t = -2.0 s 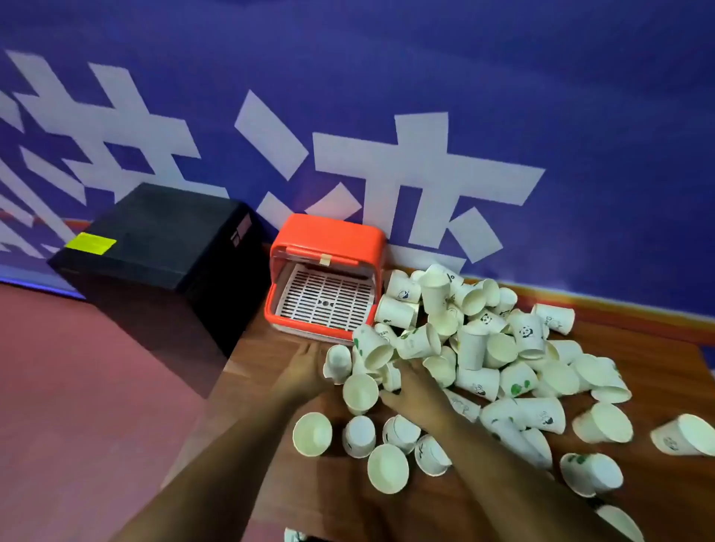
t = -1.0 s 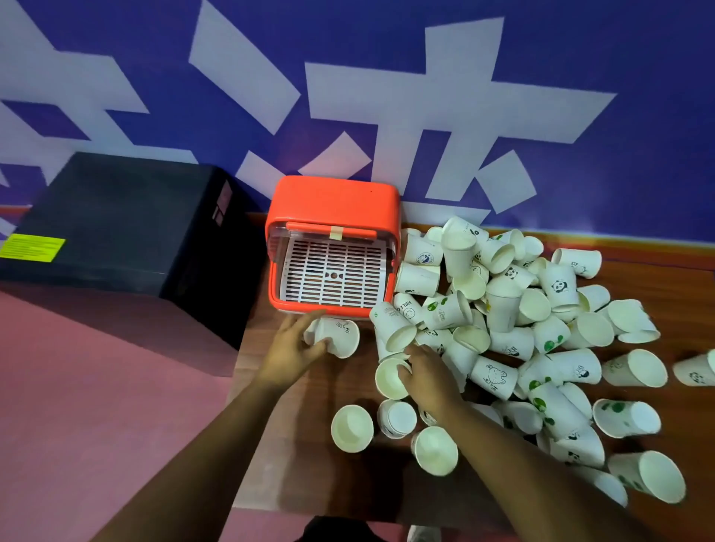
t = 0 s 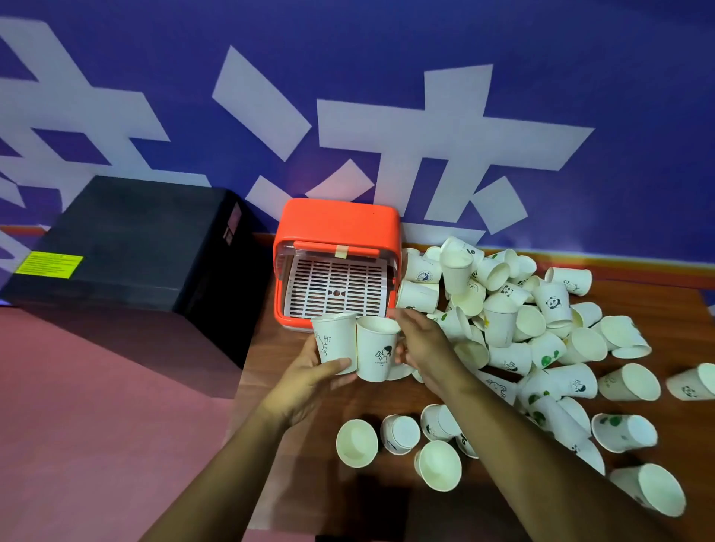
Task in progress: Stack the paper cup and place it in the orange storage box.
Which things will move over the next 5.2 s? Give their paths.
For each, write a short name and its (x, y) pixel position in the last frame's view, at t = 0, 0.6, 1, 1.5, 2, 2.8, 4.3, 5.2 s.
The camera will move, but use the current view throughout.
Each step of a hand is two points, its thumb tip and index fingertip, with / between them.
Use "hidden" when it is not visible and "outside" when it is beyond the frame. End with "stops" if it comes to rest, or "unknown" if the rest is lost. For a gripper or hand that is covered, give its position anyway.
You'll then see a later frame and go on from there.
white paper cup with HI print: (336, 341) (307, 316) (310, 290) (313, 296) hidden hidden hidden hidden
white paper cup with cartoon print: (377, 348) (360, 324) (365, 301) (351, 290) (313, 292) (306, 300) stops
white HELLO paper cup: (356, 443) (356, 443) (356, 443) (356, 443) (356, 443) (356, 443) (330, 357) (249, 301)
white paper cup with blue logo: (400, 434) (400, 434) (400, 434) (400, 434) (400, 434) (400, 434) (363, 335) (312, 290)
left hand: (350, 366)/(343, 331) (319, 327)/(303, 301) (314, 314)/(304, 282) (317, 316)/(300, 278) (293, 287)/(301, 286) (287, 329)/(290, 324) (335, 351)/(324, 334) (257, 308)/(239, 284)
right hand: (392, 313)/(383, 315) (353, 322)/(368, 299) (359, 304)/(374, 284) (343, 298)/(362, 274) (303, 307)/(320, 278) (351, 337)/(357, 312) (365, 346)/(368, 301) (302, 304)/(317, 275)

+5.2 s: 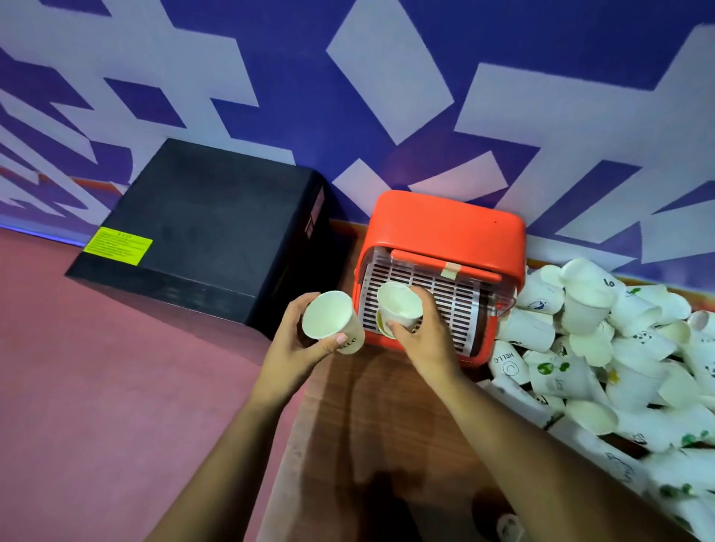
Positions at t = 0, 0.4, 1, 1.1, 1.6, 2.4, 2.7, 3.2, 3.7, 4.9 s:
white HELLO paper cup: (333, 321) (360, 302) (392, 311) (393, 310) (381, 309) (381, 309) (381, 309) (381, 309) (381, 309) hidden
paper cup with green leaves: hidden hidden hidden hidden hidden (535, 446) (540, 439) (458, 339) (338, 332) (390, 292)
paper cup with green leaves: (559, 374) (559, 374) (559, 374) (559, 374) (559, 374) (568, 377) (575, 373) (555, 352) (408, 303) (387, 320)
left hand: (346, 338)/(324, 298) (373, 324)/(354, 282) (398, 333)/(382, 287) (396, 331)/(383, 285) (389, 340)/(386, 319) (534, 449)/(532, 412) (536, 451)/(537, 411) (468, 347)/(459, 318) (343, 344)/(334, 306) (385, 309)/(376, 272)
right hand: (389, 325)/(410, 290) (393, 336)/(415, 296) (407, 307)/(409, 301) (405, 311)/(405, 301) (460, 343)/(458, 330) (580, 390)/(597, 364) (589, 380)/(600, 376) (560, 348)/(570, 327) (397, 326)/(418, 281) (392, 310)/(406, 277)

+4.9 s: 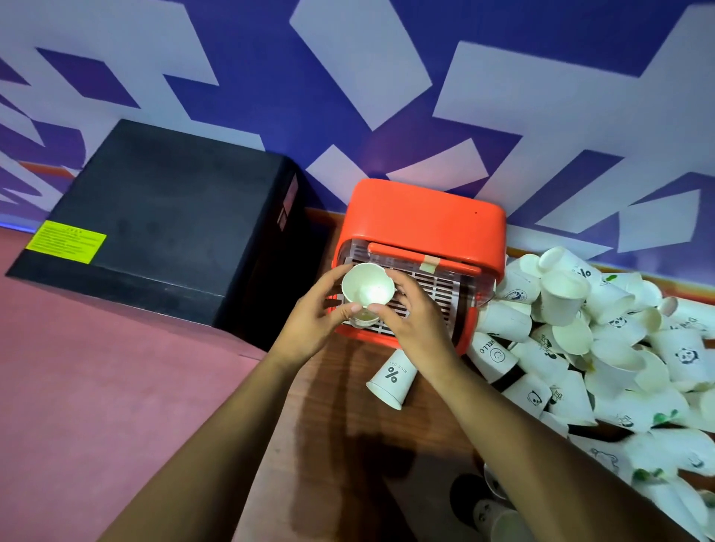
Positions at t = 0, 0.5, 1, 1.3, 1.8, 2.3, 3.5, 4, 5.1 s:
paper cup with green leaves: (368, 287) (367, 306) (369, 307) (369, 307) (369, 307) hidden hidden hidden hidden
paper cup with percent sign: (392, 379) (392, 379) (396, 376) (429, 400) (413, 363) (372, 318) (350, 310) hidden hidden
white HELLO paper cup: (492, 356) (492, 356) (492, 356) (492, 356) (483, 354) (499, 363) (374, 300) (364, 302) (377, 307)
white paper cup with black print: hidden hidden hidden hidden hidden hidden (489, 374) (489, 374) (512, 381)
left hand: (362, 305)/(353, 266) (356, 322)/(349, 291) (397, 385)/(399, 370) (441, 440)/(447, 375) (449, 395)/(442, 359) (406, 348)/(377, 303) (336, 298)/(349, 296) (346, 306)/(353, 303) (482, 386)/(493, 347)
right hand: (369, 306)/(383, 271) (391, 315)/(397, 297) (436, 360)/(418, 365) (490, 374)/(452, 387) (483, 379)/(499, 352) (498, 384)/(513, 344) (367, 324)/(391, 281) (352, 328)/(371, 277) (555, 430)/(559, 398)

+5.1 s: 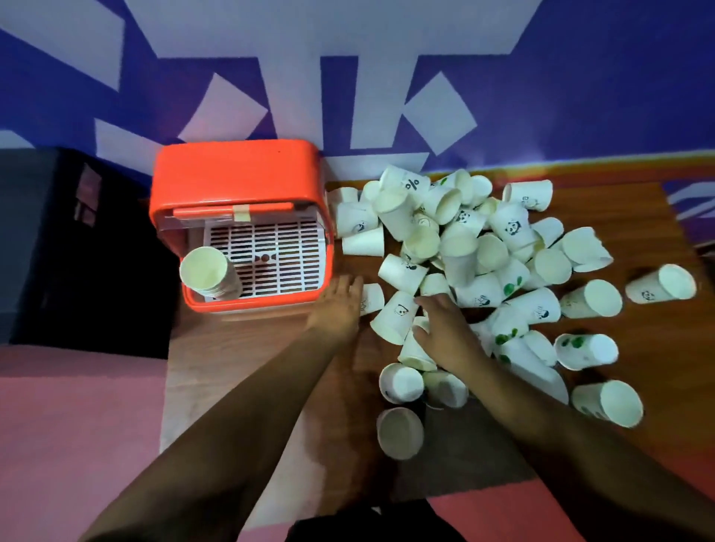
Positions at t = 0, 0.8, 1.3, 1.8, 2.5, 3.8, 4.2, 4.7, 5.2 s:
white paper cup with black print: (370, 298) (312, 331) (162, 273) (188, 270) hidden hidden hidden hidden hidden
white paper cup with black print: (395, 317) (384, 324) (310, 278) (243, 271) (199, 264) (205, 272) stops
paper cup with panda print: (400, 432) (400, 432) (400, 432) (400, 432) hidden (403, 432) (340, 438) (346, 409) (271, 399)
white paper cup: (401, 383) (401, 383) (401, 383) (401, 383) (401, 383) (401, 383) (392, 387) (370, 365) (316, 372)
left hand: (354, 314)/(356, 275) (315, 345)/(269, 327) (192, 269)/(157, 255) (217, 290)/(194, 247) (183, 277)/(179, 248) (411, 468)/(401, 406) (356, 467)/(341, 421) (342, 418)/(326, 378) (273, 402)/(259, 361)
right hand: (415, 327)/(417, 300) (402, 330)/(373, 306) (306, 298)/(310, 249) (230, 291)/(253, 245) (198, 289)/(210, 249) (442, 427)/(443, 383) (400, 406)/(391, 360) (384, 386)/(388, 360) (307, 366)/(319, 342)

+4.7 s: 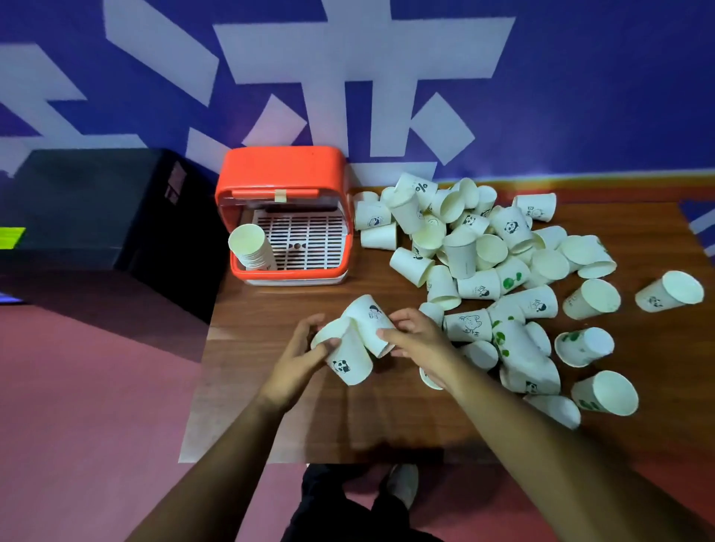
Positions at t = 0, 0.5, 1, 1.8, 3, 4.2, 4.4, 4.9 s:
paper cup with panda print: (344, 350) (284, 330) (210, 227) (240, 239) hidden hidden hidden hidden
white paper cup: (370, 324) (326, 321) (293, 256) (267, 227) (247, 240) stops
white paper cup with cartoon print: (431, 314) (431, 314) (431, 314) (431, 314) (431, 314) (427, 320) (419, 308) (403, 251)
paper cup with green leaves: (478, 356) (478, 356) (478, 356) (478, 356) (478, 356) (476, 349) (475, 346) (444, 274)
left hand: (337, 343)/(330, 322) (285, 320)/(279, 300) (218, 231)/(198, 212) (236, 250)/(229, 224) (228, 245)/(231, 227) (439, 330)/(415, 318) (428, 316)/(414, 303) (397, 251)/(393, 247)
right hand: (377, 331)/(383, 315) (315, 306)/(327, 293) (274, 258)/(292, 236) (250, 237)/(265, 207) (244, 251)/(258, 222) (487, 352)/(478, 338) (490, 352)/(481, 341) (468, 281)/(472, 264)

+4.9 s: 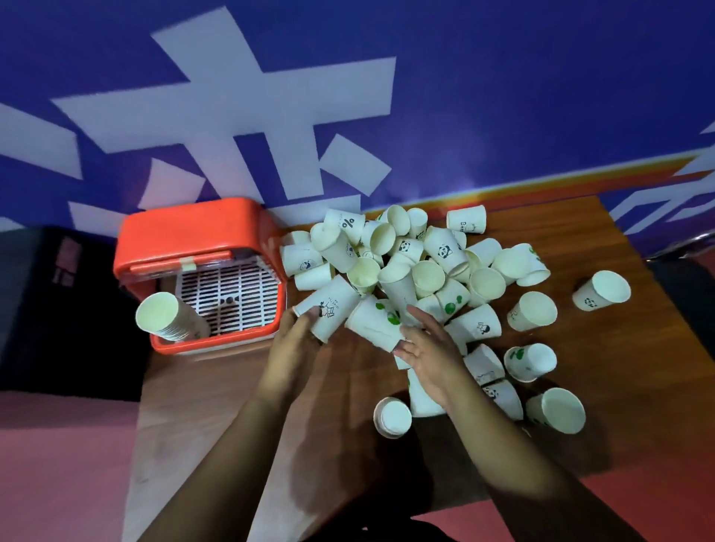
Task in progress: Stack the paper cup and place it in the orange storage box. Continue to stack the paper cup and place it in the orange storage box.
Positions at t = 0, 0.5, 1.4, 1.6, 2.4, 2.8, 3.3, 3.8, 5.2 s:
white paper cup with cartoon print: (328, 307) (218, 314) (63, 343) (57, 332) (125, 305) (145, 306) (153, 309) stops
paper cup with green leaves: (377, 322) (272, 334) (123, 300) (129, 298) hidden hidden hidden hidden hidden
paper cup with percent sign: (392, 417) (392, 417) (392, 417) (392, 417) (392, 417) (392, 417) (392, 417) (392, 417) (365, 354)
paper cup with green logo: hidden hidden hidden hidden hidden hidden (418, 382) (418, 382) (438, 380)
left hand: (319, 312)/(319, 302) (211, 325)/(210, 306) (49, 354)/(49, 342) (44, 341)/(46, 330) (142, 318)/(127, 286) (153, 328)/(136, 291) (145, 325)/(140, 299) (204, 382)/(202, 376) (360, 354)/(361, 345)
right hand: (400, 329)/(403, 307) (268, 340)/(282, 323) (129, 326)/(138, 275) (132, 320)/(149, 281) (143, 317)/(157, 282) (148, 327)/(156, 286) (160, 322)/(167, 295) (276, 354)/(286, 334) (435, 397)/(454, 371)

